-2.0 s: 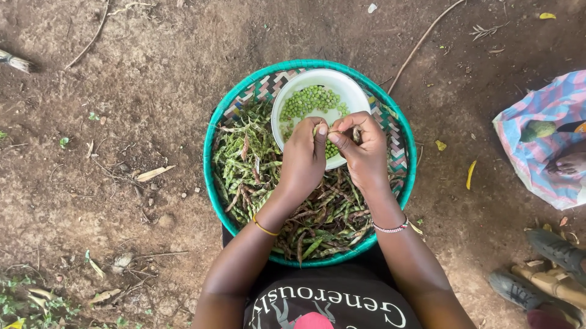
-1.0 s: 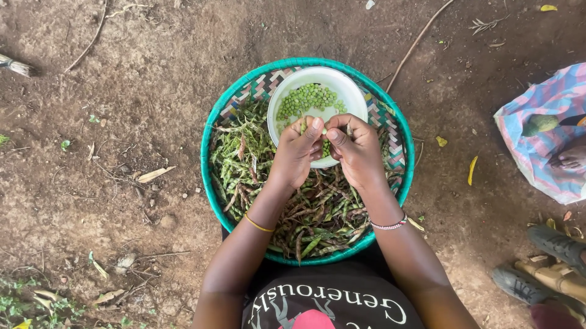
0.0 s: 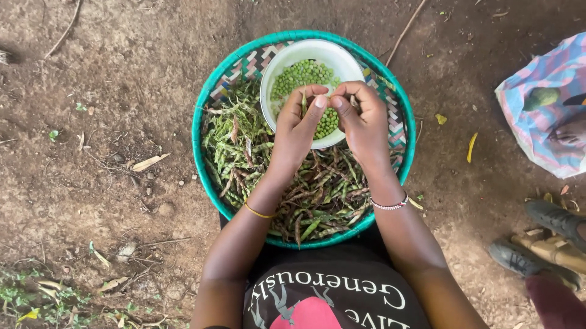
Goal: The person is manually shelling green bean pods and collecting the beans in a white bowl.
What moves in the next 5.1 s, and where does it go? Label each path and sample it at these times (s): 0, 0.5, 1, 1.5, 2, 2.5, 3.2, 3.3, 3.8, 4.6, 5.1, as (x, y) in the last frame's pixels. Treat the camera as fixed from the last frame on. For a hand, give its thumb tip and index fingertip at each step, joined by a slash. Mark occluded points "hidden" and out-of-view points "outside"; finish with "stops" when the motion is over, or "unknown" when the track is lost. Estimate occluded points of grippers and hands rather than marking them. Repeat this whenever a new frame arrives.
brownish-green bean pod: (329, 95) (310, 118) (300, 106) (246, 121) hidden hidden hidden hidden hidden hidden hidden
mottled green bean pod: hidden hidden hidden hidden hidden hidden hidden (337, 79) (338, 65) (329, 99) (323, 90)
left hand: (318, 94)/(325, 86) (309, 95)/(325, 98) (307, 96)/(320, 93) (246, 81)/(261, 71) (257, 96)/(255, 85) (326, 125)/(328, 116) (290, 102)/(298, 91) (296, 101)/(304, 90) (316, 84)/(316, 74) (323, 98)/(331, 106) (317, 91)/(326, 101)
right hand: (337, 95)/(336, 96) (330, 106)/(304, 105) (325, 100)/(309, 107) (397, 147)/(384, 137) (368, 242)/(350, 234) (368, 239)/(381, 247) (324, 80)/(313, 71) (331, 59)/(319, 39) (336, 68)/(337, 56) (338, 78)/(330, 88) (333, 80)/(324, 83)

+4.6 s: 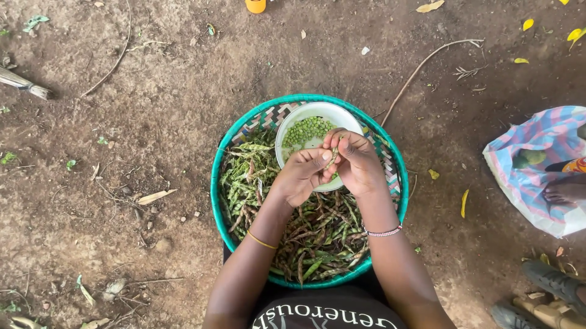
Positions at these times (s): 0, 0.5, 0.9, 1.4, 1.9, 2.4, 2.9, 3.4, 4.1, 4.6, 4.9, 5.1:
mottled green bean pod: (334, 154) (329, 145) (321, 144) (327, 141) (326, 144) (324, 145) (322, 146) (332, 149) (329, 145) (325, 148) (329, 147) (335, 146)
left hand: (330, 153)/(336, 159) (325, 146)/(332, 154) (316, 143)/(323, 143) (321, 145)/(324, 137) (320, 145)/(330, 159) (320, 144)/(321, 144) (317, 141)/(321, 152) (319, 145)/(318, 150) (325, 146)/(327, 144) (319, 146)/(322, 144) (307, 146)/(315, 144) (304, 147)/(317, 145)
right hand: (343, 137)/(335, 144) (339, 138)/(331, 140) (325, 146)/(319, 142) (332, 141)/(329, 136) (333, 141)/(329, 138) (329, 142)/(326, 139) (327, 144)/(322, 142) (343, 136)/(337, 138) (335, 141)/(332, 139) (324, 149)/(330, 146) (338, 138)/(338, 136) (343, 135)/(342, 132)

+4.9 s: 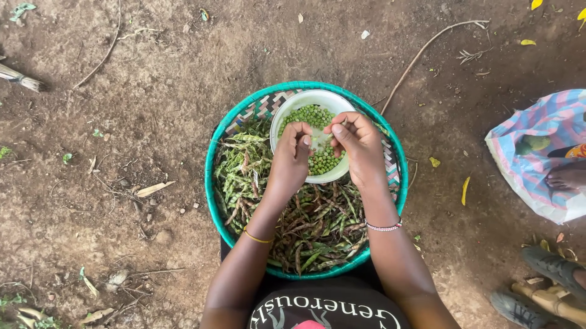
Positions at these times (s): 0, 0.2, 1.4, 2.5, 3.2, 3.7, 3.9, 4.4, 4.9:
mottled green bean pod: (325, 136) (332, 135) (347, 124) (326, 137) (325, 140) (321, 147) (322, 142) (323, 139) (326, 136)
left hand: (302, 135)/(311, 133) (299, 137)/(312, 134) (311, 130)/(307, 124) (319, 138)/(321, 134) (321, 138)/(322, 138) (296, 127)/(306, 133) (304, 128)/(310, 130) (316, 139)/(319, 126) (318, 136)/(322, 129)
right hand: (334, 126)/(335, 124) (339, 123)/(338, 120) (336, 125)/(339, 118) (328, 139)/(336, 130) (323, 142)/(332, 133) (321, 148)/(326, 137) (328, 139)/(321, 133) (326, 136)/(326, 131) (321, 137)/(326, 129)

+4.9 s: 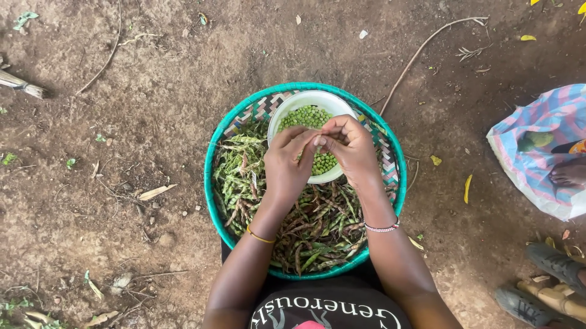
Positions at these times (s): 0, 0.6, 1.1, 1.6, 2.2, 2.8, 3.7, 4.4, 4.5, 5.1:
mottled green bean pod: (322, 136) (317, 135) (309, 156) (325, 139) (316, 141) (320, 136) (317, 139) (312, 136) (312, 136) hidden
left hand: (314, 137)/(318, 130) (307, 133)/(314, 128) (304, 130)/(314, 143) (325, 142)/(322, 135) (306, 130)/(315, 140) (312, 135)/(311, 135) (307, 137)/(310, 140) (300, 133)/(305, 136) (300, 133)/(305, 135) (241, 142)/(244, 142)
right hand: (318, 137)/(323, 130) (321, 135)/(330, 128) (310, 153)/(314, 149) (327, 133)/(331, 132) (319, 142)/(323, 136) (327, 134)/(328, 124) (325, 134)/(322, 128) (321, 132)/(314, 128) (322, 132)/(313, 128) (359, 116)/(354, 110)

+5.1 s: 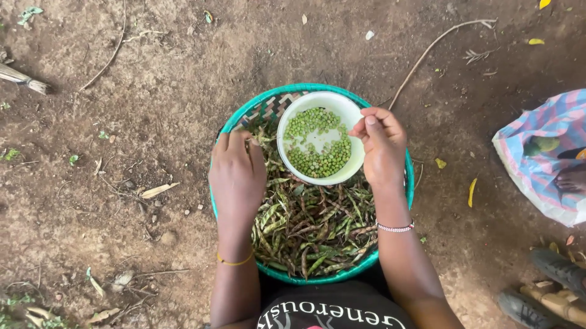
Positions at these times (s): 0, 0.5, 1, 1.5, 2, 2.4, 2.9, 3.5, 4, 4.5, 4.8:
bright green bean pod: hidden hidden hidden hidden (325, 170) (346, 129) (340, 139) (344, 136) (342, 131) (336, 139) (335, 138)
left hand: (249, 144)/(252, 144) (317, 201)/(313, 195) (338, 223)/(343, 217) (318, 214)/(326, 213) (320, 179)/(315, 171) (338, 137)/(338, 138) (330, 142)/(335, 151) (330, 140)/(341, 151) (334, 142)/(334, 138) (322, 142)/(331, 142) (322, 138)/(332, 140)
right hand: (369, 119)/(364, 113) (364, 117)/(360, 111) (360, 117)/(355, 112) (362, 118)/(356, 113) (373, 131)/(328, 134) (346, 130)/(340, 128) (344, 137)/(336, 141) (346, 134)/(340, 138) (334, 135)/(339, 139) (328, 140)/(326, 139) (333, 137)/(327, 137)

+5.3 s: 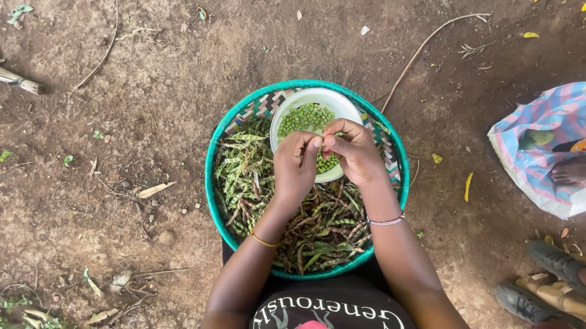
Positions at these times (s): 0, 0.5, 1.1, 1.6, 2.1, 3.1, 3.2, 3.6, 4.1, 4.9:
left hand: (318, 136)/(323, 145) (313, 137)/(319, 146) (312, 134)/(314, 140) (304, 129)/(305, 139) (312, 134)/(312, 132) (307, 136)/(310, 137) (309, 136)/(311, 139) (310, 141)/(310, 144) (315, 146)/(315, 153) (269, 185)/(265, 176)
right hand: (325, 137)/(325, 135) (331, 137)/(327, 140) (318, 142)/(317, 131) (327, 128)/(317, 127) (322, 129)/(314, 130) (320, 133)/(316, 131) (321, 131)/(315, 134) (323, 137)/(319, 148) (324, 134)/(327, 151) (347, 120)/(333, 118)

